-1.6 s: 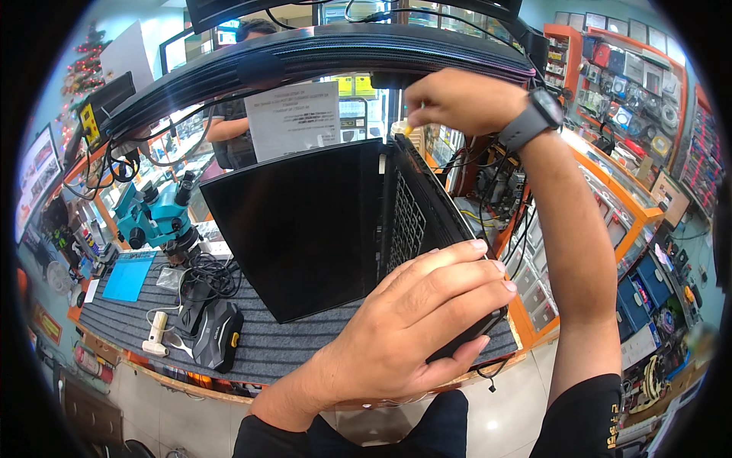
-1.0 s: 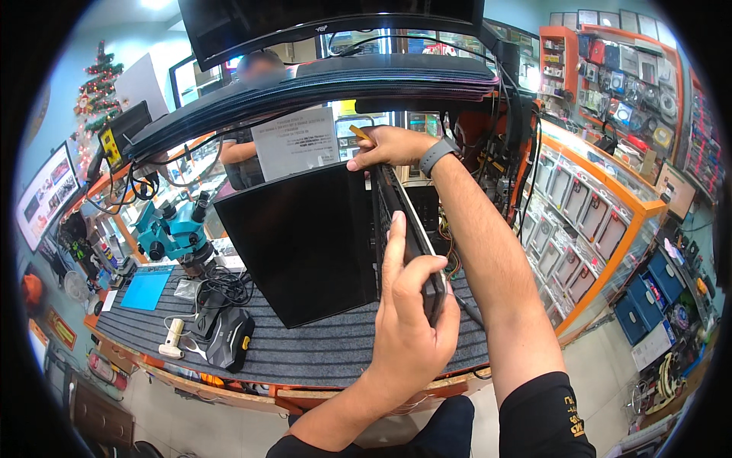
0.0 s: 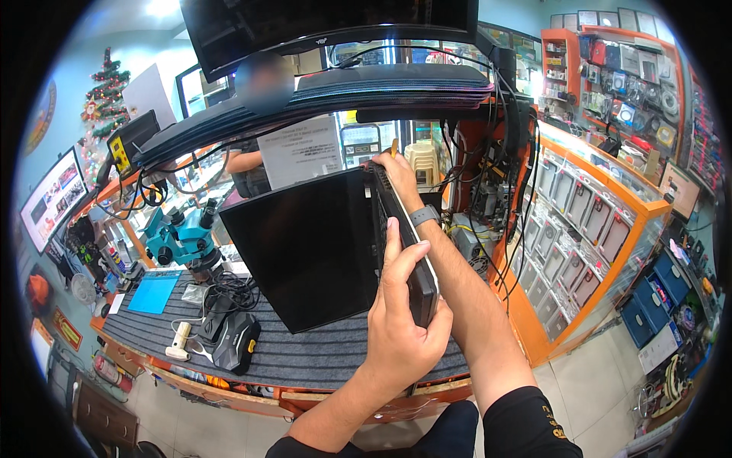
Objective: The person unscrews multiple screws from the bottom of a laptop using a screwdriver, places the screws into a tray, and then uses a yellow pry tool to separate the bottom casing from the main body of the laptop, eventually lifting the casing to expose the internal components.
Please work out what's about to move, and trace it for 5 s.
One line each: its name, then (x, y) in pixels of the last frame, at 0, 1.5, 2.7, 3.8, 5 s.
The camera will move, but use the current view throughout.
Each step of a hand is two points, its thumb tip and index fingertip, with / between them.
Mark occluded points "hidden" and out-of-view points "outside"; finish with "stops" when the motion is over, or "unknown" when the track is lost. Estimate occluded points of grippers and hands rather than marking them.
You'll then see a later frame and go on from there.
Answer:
black laptop: (366, 246) (329, 307) (317, 314) (349, 310) (342, 321)
yellow pry tool: (395, 147) (442, 308) (458, 273) (428, 276) (486, 289)
left hand: (430, 297)/(419, 243) (230, 237)/(216, 211) (350, 336)/(304, 270) (327, 344)/(267, 258) (238, 308)/(222, 280)
right hand: (377, 153)/(371, 161) (391, 308)/(418, 307) (390, 304)/(433, 288) (392, 301)/(436, 295) (445, 312)/(469, 309)

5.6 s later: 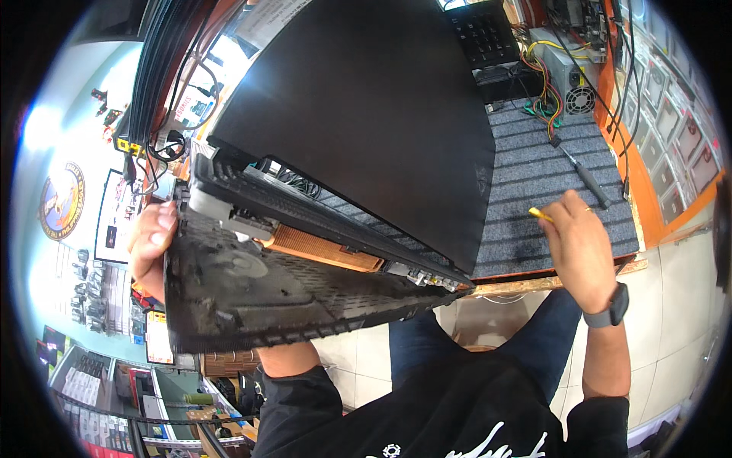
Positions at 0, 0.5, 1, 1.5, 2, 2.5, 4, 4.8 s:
black laptop: (332, 223) (291, 218) (337, 183) (348, 179) (391, 160) (405, 162) (419, 155) (405, 141)
yellow pry tool: (540, 214) (552, 235) stops
left hand: (183, 246)/(161, 240) (260, 227)/(211, 165) (277, 180)/(280, 155) (282, 205)/(282, 175) (335, 258)/(288, 223) (342, 257)/(322, 244) (346, 252)/(332, 237) (322, 203)/(319, 188)
right hand: (547, 223)/(548, 215) (504, 254)/(516, 211) (415, 253)/(485, 185) (488, 199)/(560, 112) (552, 106)/(569, 41) (567, 98)/(588, 57) (541, 156)/(541, 107) (500, 170)/(516, 134)

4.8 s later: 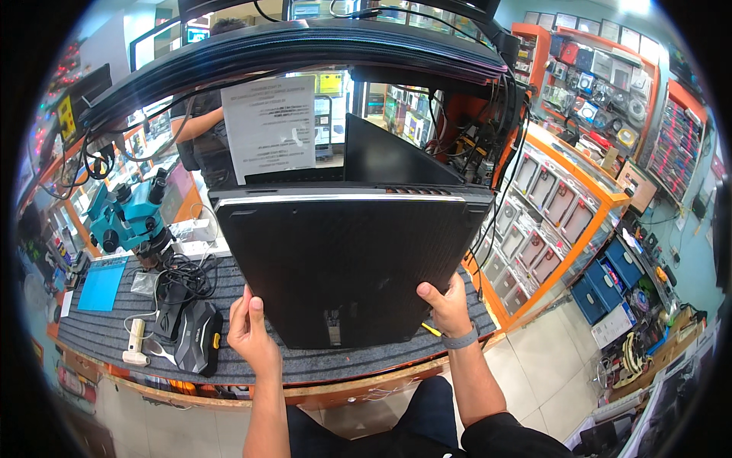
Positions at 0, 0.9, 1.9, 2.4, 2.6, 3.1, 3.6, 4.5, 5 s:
black laptop: (349, 261) (361, 260) (337, 298) (334, 340) (336, 345) (327, 351) (334, 352) (343, 347) (349, 330)
yellow pry tool: (431, 330) (431, 330) (431, 330) (431, 330) (431, 330) (431, 330) (431, 330) (407, 275) (415, 265)
left hand: (255, 299)/(249, 284) (264, 276)/(261, 263) (262, 333)/(249, 307) (290, 397)/(275, 376) (296, 405)/(284, 385) (301, 416)/(288, 398) (290, 417)/(288, 400) (338, 409)/(347, 396) (371, 406)/(372, 397)
right hand: (419, 285)/(422, 264) (418, 305)/(419, 284) (403, 264)/(398, 246) (356, 287)/(355, 285) (345, 289)/(350, 283) (323, 298)/(335, 286) (358, 285)/(364, 280) (426, 287)/(431, 281) (439, 335)/(441, 322)

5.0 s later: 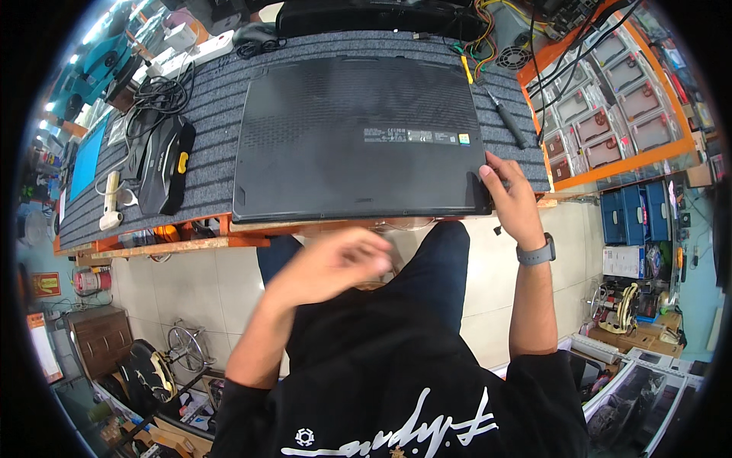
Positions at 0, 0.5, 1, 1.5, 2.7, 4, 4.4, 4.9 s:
left hand: (374, 255)/(378, 238) (258, 188)/(232, 167) (274, 223)/(231, 164) (274, 220)/(231, 162) (244, 142)/(242, 146) (244, 149)/(241, 151) (242, 148)/(241, 150) (236, 148)/(237, 150)
right hand: (483, 170)/(487, 154) (487, 164)/(485, 152) (490, 166)/(484, 151) (497, 159)/(484, 149) (446, 62)/(449, 63) (378, 47)/(396, 56) (400, 49)/(420, 62) (411, 55)/(429, 62)

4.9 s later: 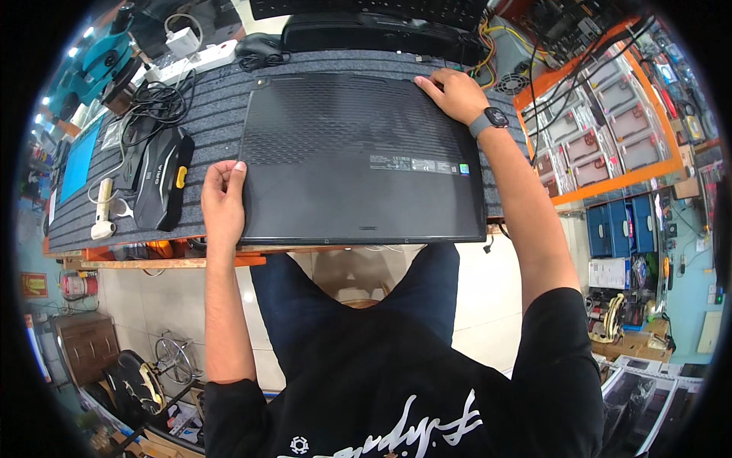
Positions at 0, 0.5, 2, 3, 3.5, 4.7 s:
black laptop: (360, 158) (362, 162) (376, 167) (375, 165) (375, 165) (367, 163)
left hand: (240, 163)/(239, 165) (236, 164)/(236, 165) (260, 249)/(245, 160) stops
right hand: (417, 79)/(432, 86) (416, 77)/(433, 87) (459, 236)/(434, 204) (479, 234)/(448, 216) (482, 226)/(452, 199) (491, 231)/(474, 183)

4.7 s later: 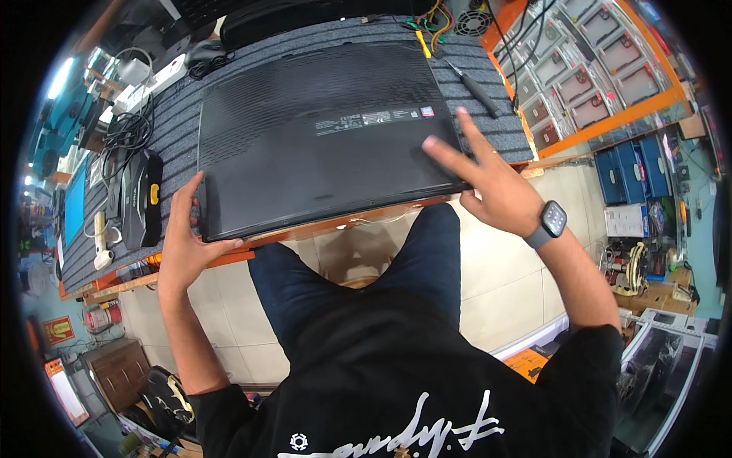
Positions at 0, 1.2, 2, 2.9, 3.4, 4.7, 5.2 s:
black laptop: (323, 137) (311, 136) (297, 154) (325, 164) (339, 154) (335, 190) (365, 179)
left hand: (234, 245)/(202, 173) (245, 244)/(201, 176) (234, 224)/(195, 171) (212, 208)/(183, 163) (209, 196)/(177, 157) (255, 218)/(215, 185) (265, 184)/(268, 148)
right hand: (473, 185)/(438, 134) (441, 203)/(443, 135) (462, 171)/(473, 123) (486, 134)/(492, 99) (495, 126)/(499, 96) (484, 128)/(489, 95) (471, 149)/(483, 105)

